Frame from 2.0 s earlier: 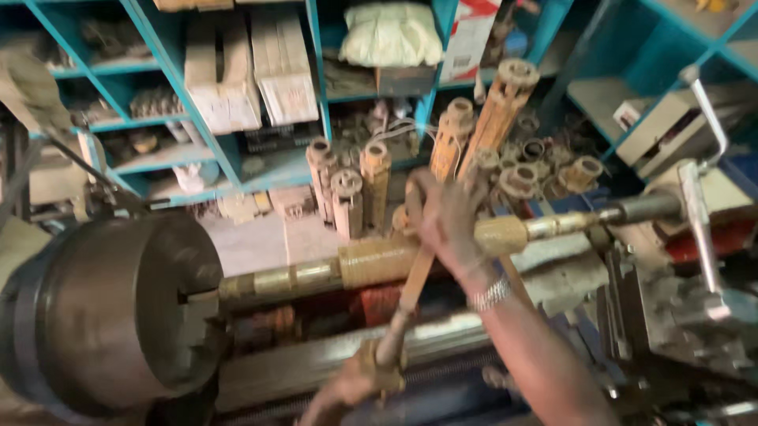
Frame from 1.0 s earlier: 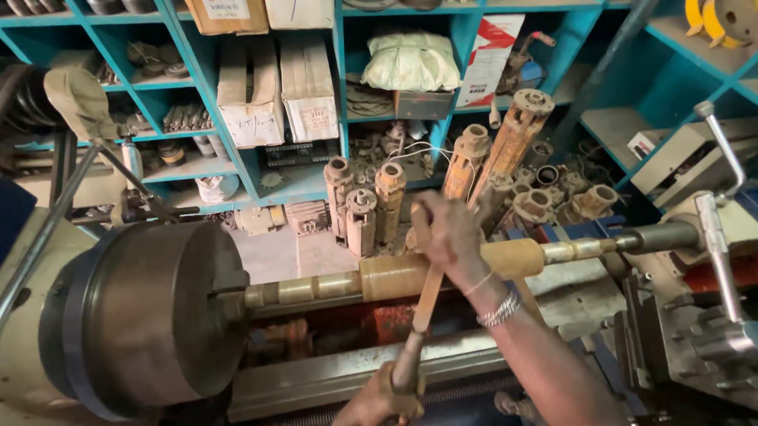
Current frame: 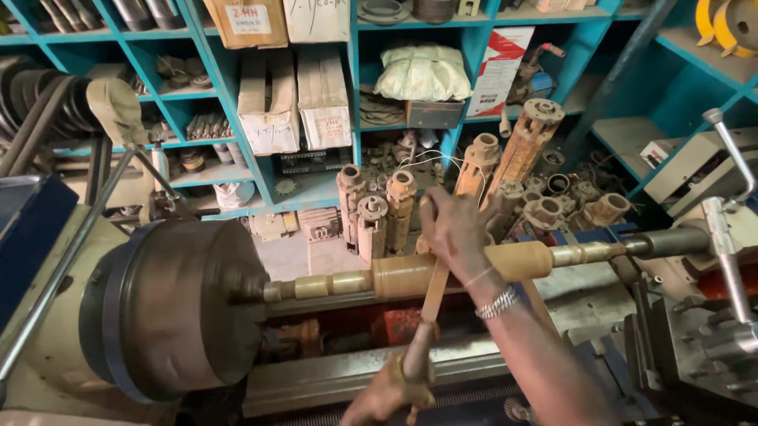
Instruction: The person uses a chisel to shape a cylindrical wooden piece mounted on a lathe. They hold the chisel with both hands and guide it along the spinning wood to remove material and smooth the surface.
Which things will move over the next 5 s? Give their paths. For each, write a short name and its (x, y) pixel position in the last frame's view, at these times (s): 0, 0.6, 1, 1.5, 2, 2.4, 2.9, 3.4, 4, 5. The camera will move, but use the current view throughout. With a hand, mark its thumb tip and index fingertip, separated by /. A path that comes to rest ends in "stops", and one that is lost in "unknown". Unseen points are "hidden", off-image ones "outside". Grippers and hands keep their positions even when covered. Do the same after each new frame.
flat metal file-like chisel with a handle: (434, 296) (435, 298) (432, 299) (431, 302) (430, 309) (427, 387) (438, 403) (498, 380) (460, 327) (487, 324)
left hand: (432, 400)/(430, 376) (431, 401)/(428, 378) (429, 402)/(425, 375) (426, 402)/(424, 379) (433, 410)/(432, 385) outside outside (459, 348)/(453, 322) (468, 222)/(463, 215) (463, 212)/(458, 185)
right hand: (430, 198)/(432, 196) (425, 203)/(427, 201) (426, 197)/(429, 195) (424, 201)/(427, 199) (415, 209)/(419, 202) (451, 356)/(460, 336) outside outside/(525, 403) (470, 392)/(480, 360) (508, 373)/(509, 343)

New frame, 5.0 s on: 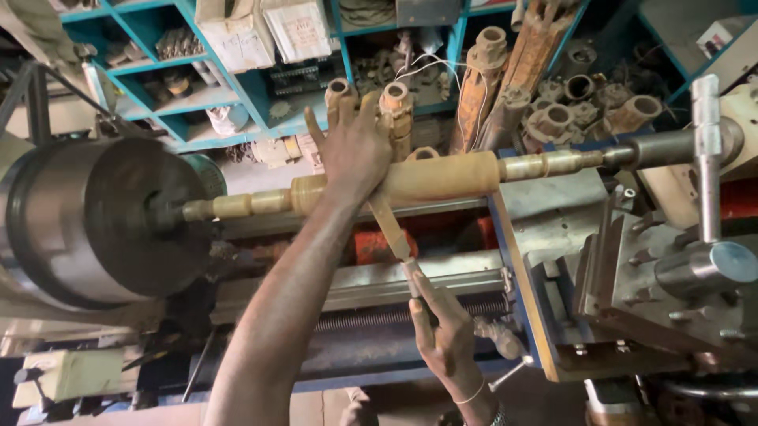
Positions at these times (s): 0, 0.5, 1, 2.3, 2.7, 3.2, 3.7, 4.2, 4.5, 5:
left hand: (379, 119)/(372, 85) (381, 130)/(357, 87) (351, 124)/(352, 99) (357, 128)/(349, 88) (368, 122)/(347, 80) (369, 127)/(352, 81) (364, 126)/(345, 59) (368, 121)/(351, 62) (363, 122)/(345, 64) (364, 124)/(345, 75)

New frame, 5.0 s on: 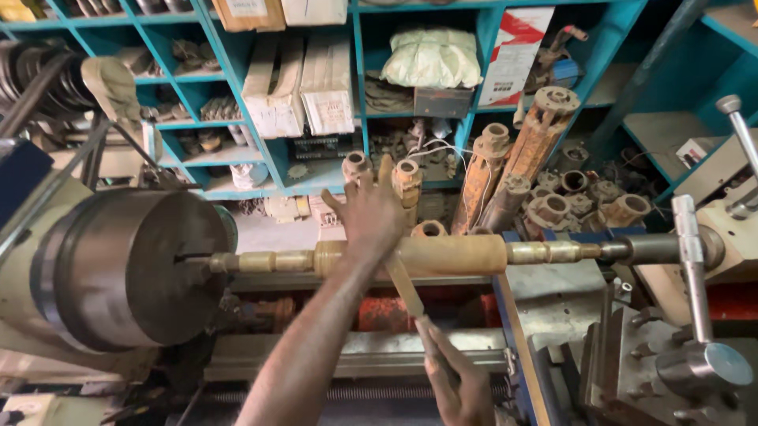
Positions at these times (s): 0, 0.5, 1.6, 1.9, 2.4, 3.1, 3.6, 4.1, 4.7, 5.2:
flat metal file-like chisel with a handle: (412, 302) (410, 310) (412, 292) (413, 291) (411, 309) (413, 314) (414, 300) (414, 318) (410, 319) (410, 307)
left hand: (393, 200)/(381, 159) (389, 205)/(387, 160) (387, 193)/(394, 184) (389, 197)/(393, 171) (385, 199)/(391, 174) (391, 209)/(390, 177) stops
right hand: (434, 364)/(434, 331) (430, 365)/(427, 331) (425, 365)/(435, 326) (426, 363)/(437, 324) (425, 367)/(432, 327) (425, 375)/(430, 333) (430, 377)/(432, 336) (423, 377)/(430, 334) (421, 376)/(427, 333) (417, 379)/(427, 338)

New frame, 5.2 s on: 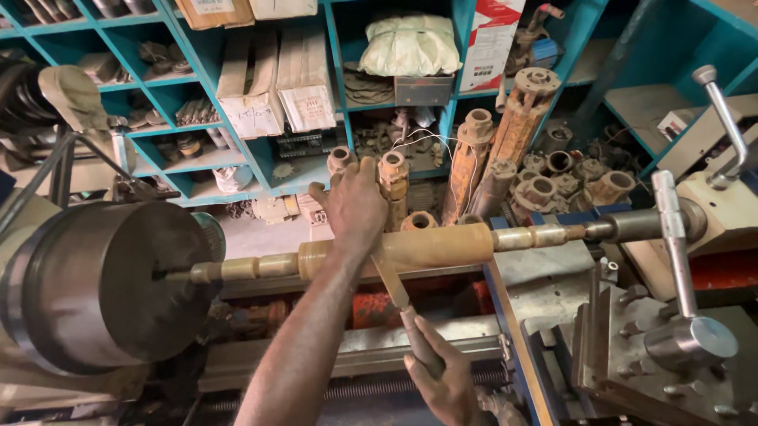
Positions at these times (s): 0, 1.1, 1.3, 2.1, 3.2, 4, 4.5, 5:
flat metal file-like chisel with a handle: (399, 295) (404, 292) (400, 296) (380, 290) (389, 309) (396, 300) stops
left hand: (366, 191)/(371, 168) (363, 193)/(370, 173) (356, 186)/(362, 159) (333, 195)/(341, 173) (344, 200)/(351, 173) (354, 195)/(359, 170) (356, 196)/(360, 165) (357, 196)/(362, 164)
right hand: (411, 365)/(419, 325) (420, 351)/(424, 311) (426, 348)/(421, 310) (403, 361)/(404, 315) (406, 363)/(411, 321) (414, 361)/(418, 321) stops

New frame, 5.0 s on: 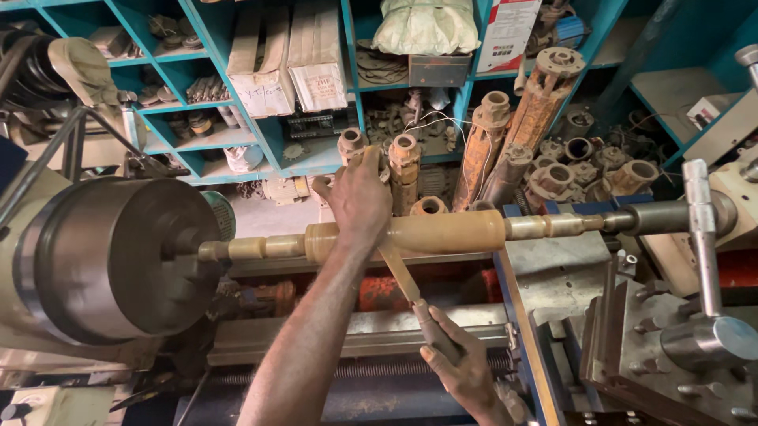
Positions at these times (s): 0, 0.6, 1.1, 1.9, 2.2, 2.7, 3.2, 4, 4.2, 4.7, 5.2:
flat metal file-like chisel with a handle: (409, 288) (411, 291) (413, 290) (418, 287) (418, 287) (420, 291) (422, 289) (424, 289) (423, 289) (422, 282) (421, 292)
left hand: (366, 181)/(372, 148) (369, 183)/(374, 149) (375, 184)/(377, 157) (380, 182)/(385, 151) (383, 177)/(387, 146) (383, 186)/(385, 155) (384, 182)/(388, 143) (383, 186)/(386, 155) (391, 188)/(387, 153) (383, 178)/(388, 149) (392, 187)/(390, 157)
right hand: (425, 347)/(431, 310) (426, 350)/(433, 312) (426, 349)/(435, 312) (432, 350)/(440, 310) (430, 351)/(437, 312) (431, 351)/(440, 313) (435, 352)/(442, 311) (438, 352)/(443, 311) (438, 352)/(443, 311) (434, 350)/(441, 308) (436, 349)/(446, 305)

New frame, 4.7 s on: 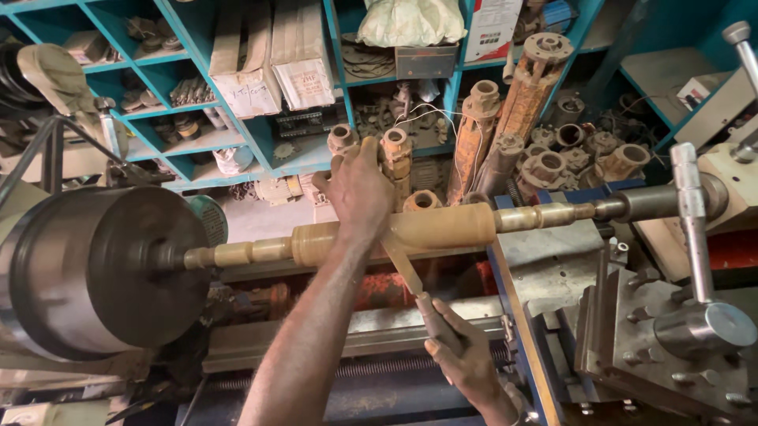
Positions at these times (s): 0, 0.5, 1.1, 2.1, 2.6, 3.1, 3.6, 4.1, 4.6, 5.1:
flat metal file-like chisel with a handle: (413, 282) (413, 292) (413, 288) (414, 291) (406, 290) (393, 302) (424, 340) (441, 327) (420, 374) (422, 387)
left hand: (370, 178)/(373, 148) (379, 186)/(376, 156) (371, 182)/(373, 148) (365, 181)/(368, 150) (366, 183)/(370, 158) (350, 193)/(346, 167) outside/(343, 395) outside outside outside
right hand: (428, 349)/(434, 306) (430, 348)/(440, 303) (425, 351)/(431, 311) (422, 347)/(428, 305) (426, 352)/(430, 311) (410, 362)/(416, 319) (436, 405)/(448, 356) (442, 396)/(458, 354) outside/(441, 410) outside/(444, 422)

